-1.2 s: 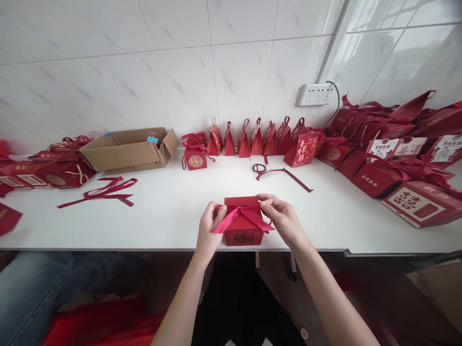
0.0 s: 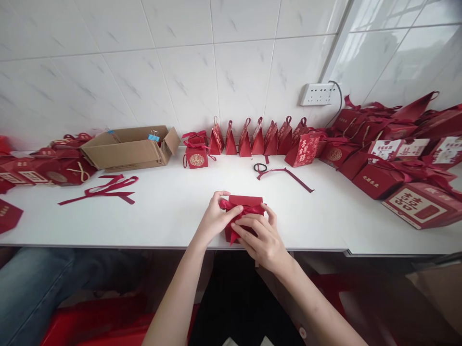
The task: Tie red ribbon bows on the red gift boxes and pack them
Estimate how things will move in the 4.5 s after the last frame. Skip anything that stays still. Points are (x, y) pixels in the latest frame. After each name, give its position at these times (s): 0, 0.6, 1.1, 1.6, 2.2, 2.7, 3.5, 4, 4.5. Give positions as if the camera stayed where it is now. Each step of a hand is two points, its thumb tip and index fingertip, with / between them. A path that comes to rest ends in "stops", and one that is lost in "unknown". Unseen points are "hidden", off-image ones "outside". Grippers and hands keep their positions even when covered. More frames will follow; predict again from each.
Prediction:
red flap-top gift box with satin bow: (244, 217) (246, 221) (246, 221) (249, 220) (250, 213) (257, 223) (309, 245) outside hidden
left hand: (241, 206)/(230, 196) (233, 201)/(224, 212) (230, 203)/(226, 217) (235, 198)/(227, 206) (229, 220)/(224, 236) (212, 214)/(216, 212) (302, 278)/(314, 287) (399, 245)/(398, 235) outside
right hand: (242, 236)/(229, 229) (264, 202)/(266, 215) (266, 202)/(271, 216) (258, 238)/(259, 192) (254, 232)/(270, 191) (268, 243)/(287, 195) (311, 266)/(386, 235) unknown

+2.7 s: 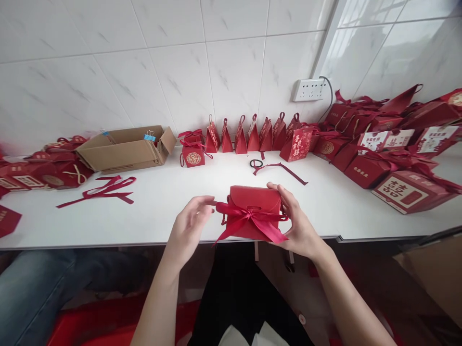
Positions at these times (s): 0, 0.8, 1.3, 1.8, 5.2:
red flap-top gift box with satin bow: (253, 213) (299, 230) outside hidden hidden
left hand: (209, 207)/(213, 206) (293, 258)/(303, 264) (382, 228)/(382, 219) outside (199, 162)/(205, 165)
right hand: (264, 232)/(279, 186) (303, 250)/(365, 214) unknown

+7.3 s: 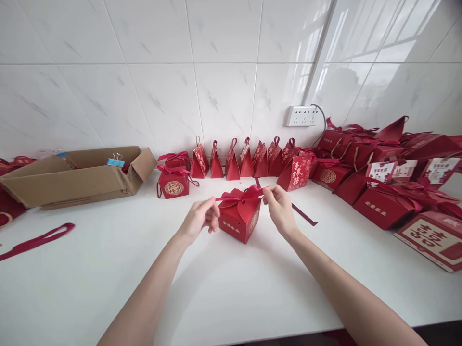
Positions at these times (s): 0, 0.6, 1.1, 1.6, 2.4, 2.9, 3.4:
red cube gift box with gold lettering: (239, 216) (241, 218) (232, 239) (227, 297) (242, 235) (246, 214) (249, 220)
red satin ribbon: (243, 197) (237, 196) (225, 159) (222, 239) (238, 233) (267, 224) (293, 233)
left hand: (219, 199)/(219, 217) (159, 181)/(169, 186) (219, 134)/(229, 116) (157, 117)/(161, 103) (235, 213)/(235, 214) (224, 207)/(228, 189) (225, 207)/(235, 202)
right hand: (264, 188)/(265, 195) (319, 170)/(321, 179) (230, 117)/(227, 130) (291, 122)/(272, 131) (241, 212)/(243, 218) (258, 197)/(253, 205) (258, 202)/(259, 215)

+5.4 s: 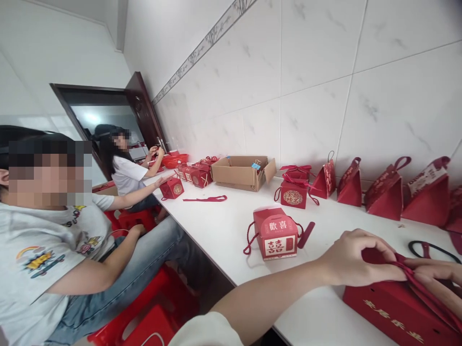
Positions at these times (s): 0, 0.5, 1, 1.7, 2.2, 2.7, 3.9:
red cube gift box with gold lettering: (401, 306) (393, 292) (396, 297) (400, 303) (399, 302) (399, 304) (396, 297)
red satin ribbon: (415, 284) hidden hidden outside (455, 331) (453, 327) (444, 309)
red double-happiness gift box with cord handle: (275, 234) (275, 234) (274, 234) (260, 228) (233, 202) (249, 191) (248, 187)
left hand: (427, 274)/(393, 268) (396, 286)/(383, 266) (272, 239)/(249, 203) (264, 244)/(246, 227) (238, 208)/(224, 194) (251, 200)/(237, 183) (405, 274)/(393, 268)

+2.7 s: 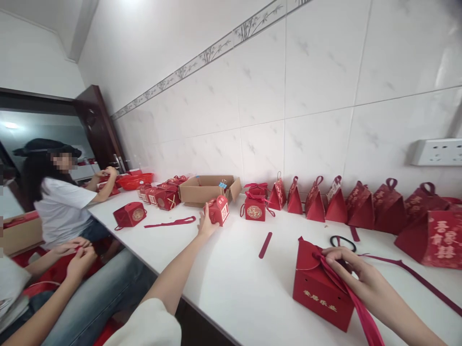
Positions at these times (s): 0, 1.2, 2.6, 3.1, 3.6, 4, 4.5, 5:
red cube gift box with gold lettering: (324, 286) (321, 281) (324, 282) (316, 273) (315, 269) (314, 271) (316, 271) (308, 260)
red satin ribbon: (350, 293) (344, 281) (322, 248) (323, 209) (313, 192) (313, 193) (349, 197) (341, 200)
left hand: (220, 219)/(207, 203) (324, 261)/(319, 259) (286, 214)/(276, 225) (314, 205)/(315, 189) (323, 187)/(316, 198) (321, 180)/(325, 194) (373, 212)/(344, 224) (331, 215)/(332, 201)
right hand: (327, 258)/(328, 266) (331, 249)/(330, 259) (357, 251)/(373, 268) (342, 180)/(336, 205) (362, 176)/(362, 204) (366, 178)/(334, 190) (368, 171)/(335, 168) (342, 182)/(353, 198)

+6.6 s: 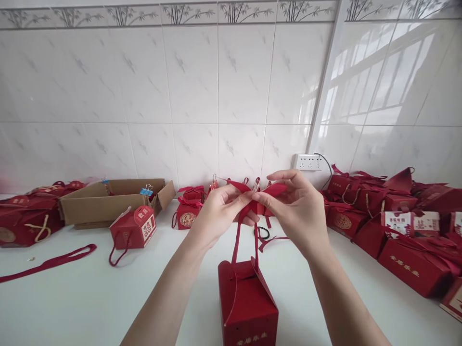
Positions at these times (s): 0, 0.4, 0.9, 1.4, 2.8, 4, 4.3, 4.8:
red cube gift box with gold lettering: (247, 306) (234, 283) (240, 288) (240, 287) (239, 286) (246, 296) stops
red satin ribbon: (253, 204) (242, 213) (242, 212) (241, 212) (244, 260) (249, 274) stops
left hand: (257, 190)/(255, 200) (252, 193)/(252, 201) (244, 205)/(258, 204) (247, 194)/(250, 199) (219, 254)/(220, 272) (221, 264)/(219, 282) (235, 275)/(226, 282) (233, 268)/(222, 277)
right hand: (255, 192)/(266, 181) (249, 212)/(256, 215) (248, 215)/(244, 204) (240, 211)/(238, 207) (259, 249)/(265, 286) (270, 271)/(275, 294) (261, 269)/(271, 282) (270, 260)/(274, 272)

